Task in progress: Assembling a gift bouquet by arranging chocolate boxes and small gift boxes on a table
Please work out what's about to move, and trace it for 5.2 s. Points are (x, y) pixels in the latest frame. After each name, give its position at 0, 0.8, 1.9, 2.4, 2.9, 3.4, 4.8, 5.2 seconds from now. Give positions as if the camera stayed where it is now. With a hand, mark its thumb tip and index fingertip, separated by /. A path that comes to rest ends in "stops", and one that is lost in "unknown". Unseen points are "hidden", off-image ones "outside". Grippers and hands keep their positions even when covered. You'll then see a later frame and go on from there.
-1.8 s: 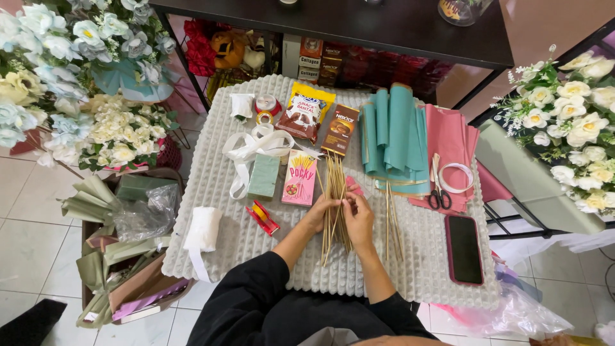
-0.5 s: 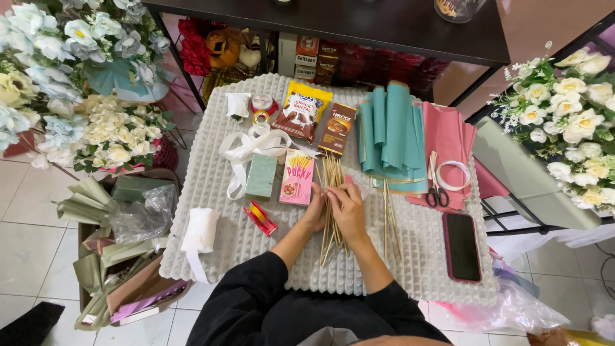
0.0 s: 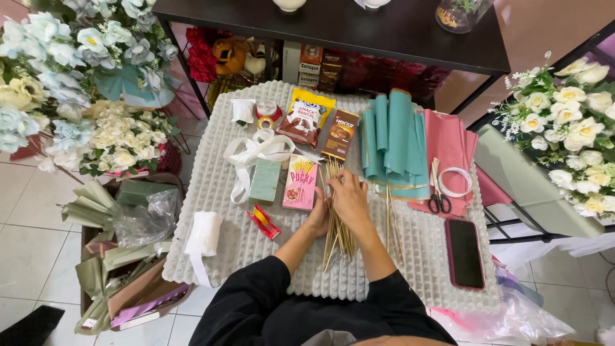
large bundle of bamboo skewers: (337, 213) (338, 216) (341, 247) (247, 95) (221, 149) (232, 171) (222, 161) (224, 154)
left hand: (319, 187)/(347, 189) (319, 188)/(347, 189) (355, 254)/(352, 239) (262, 132)/(253, 131) (231, 152)/(223, 151) (240, 152)/(225, 152) (238, 215)/(230, 220) (223, 148)/(221, 152)
right hand: (331, 190)/(328, 186) (331, 194)/(331, 189) (328, 260)/(330, 244) (317, 265)/(317, 249) (319, 262)/(315, 256) stops

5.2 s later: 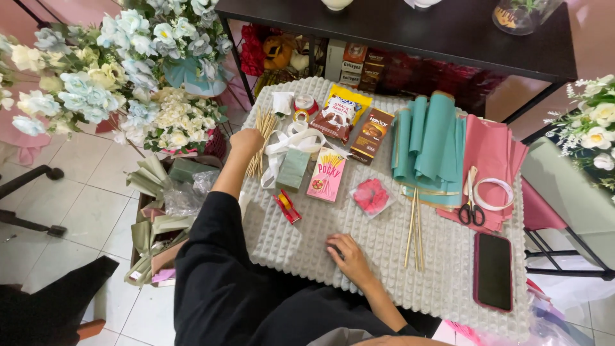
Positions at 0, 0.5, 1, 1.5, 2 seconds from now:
large bundle of bamboo skewers: (258, 142) (264, 131) (256, 143) stops
left hand: (257, 135)/(255, 140) (264, 141)/(258, 132) (334, 136)/(337, 122) (372, 230)/(378, 231) (366, 228)/(374, 228)
right hand: (328, 248)/(326, 244) (329, 247)/(328, 242) (406, 224)/(401, 212) (529, 48)/(518, 48) outside

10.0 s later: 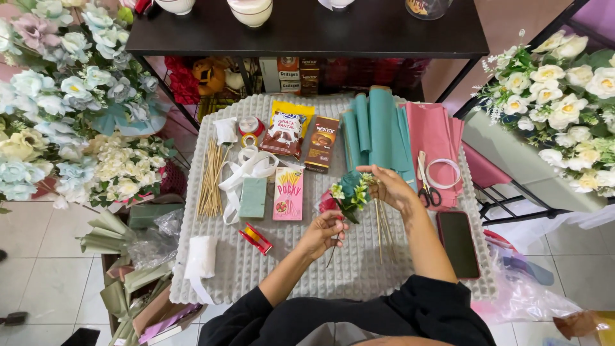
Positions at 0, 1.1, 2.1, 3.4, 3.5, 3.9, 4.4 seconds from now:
clear packet with pink contents: (328, 202) (328, 202) (341, 204) hidden hidden hidden hidden
teal artificial rose sprig: (350, 194) (325, 186) (315, 188) (309, 180) (308, 180) (302, 178) (304, 172)
left hand: (342, 226)/(343, 215) (328, 216)/(326, 205) (325, 217)/(322, 208) (324, 197)/(318, 192) (324, 196)/(316, 190) (319, 194)/(316, 192) (318, 188)/(317, 190)
right hand: (371, 166)/(359, 168) (396, 219)/(399, 219) (341, 217)/(359, 189) (320, 52)/(316, 47) (311, 53)/(307, 48) (307, 41)/(304, 36) (320, 83)/(316, 75)

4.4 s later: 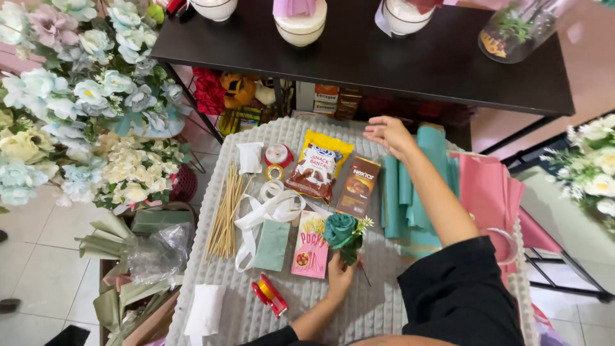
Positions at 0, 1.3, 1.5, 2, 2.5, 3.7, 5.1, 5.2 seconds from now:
teal artificial rose sprig: (343, 234) (401, 298) (414, 296) (429, 309) stops
small bunch of bamboo skewers: hidden (429, 327) (450, 343) (472, 323) (451, 301) (454, 333) stops
single bamboo skewer: hidden hidden hidden hidden hidden outside (381, 315) (381, 315)
pink Pocky box: (311, 245) (311, 245) (311, 245) (311, 245) (311, 245) (311, 245) (359, 286) (359, 290)
left hand: (357, 256)/(355, 257) (396, 327)/(394, 315) (414, 327)/(408, 319) outside (378, 307)/(384, 301) outside (361, 313)/(357, 287) (361, 316)/(356, 291)
right hand: (374, 134)/(370, 123) outside outside outside/(477, 343) (455, 328)/(456, 323) outside (382, 317)/(384, 309) (381, 319)/(382, 306)

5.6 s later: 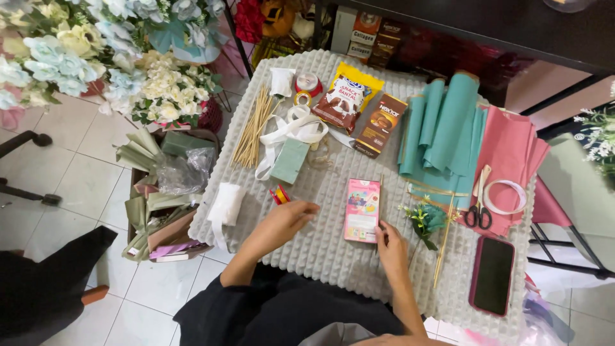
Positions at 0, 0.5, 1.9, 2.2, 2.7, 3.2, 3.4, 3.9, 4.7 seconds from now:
white tape roll with loose strip: (227, 204) (227, 204) (236, 197) (249, 203) (262, 218) (256, 227) (255, 239) (262, 234) (262, 230)
black-handled scissors: (479, 209) (479, 209) (479, 209) (479, 209) (479, 209) (473, 202) (492, 209) (355, 277) (344, 264)
left hand: (311, 218)/(318, 211) (228, 235)/(212, 223) (253, 191)/(222, 187) (255, 200)/(227, 181) (325, 245)/(323, 242) (328, 239)/(328, 230) (326, 235)/(326, 229) (338, 234)/(334, 235) (336, 229)/(334, 233)
right hand: (376, 228)/(380, 222) (373, 222)/(383, 213) (292, 247)/(291, 245) (312, 249)/(314, 248) (360, 251)/(368, 236) (470, 210)/(479, 211) (483, 216)/(491, 216) (346, 286)/(352, 284) (337, 270)/(343, 277)

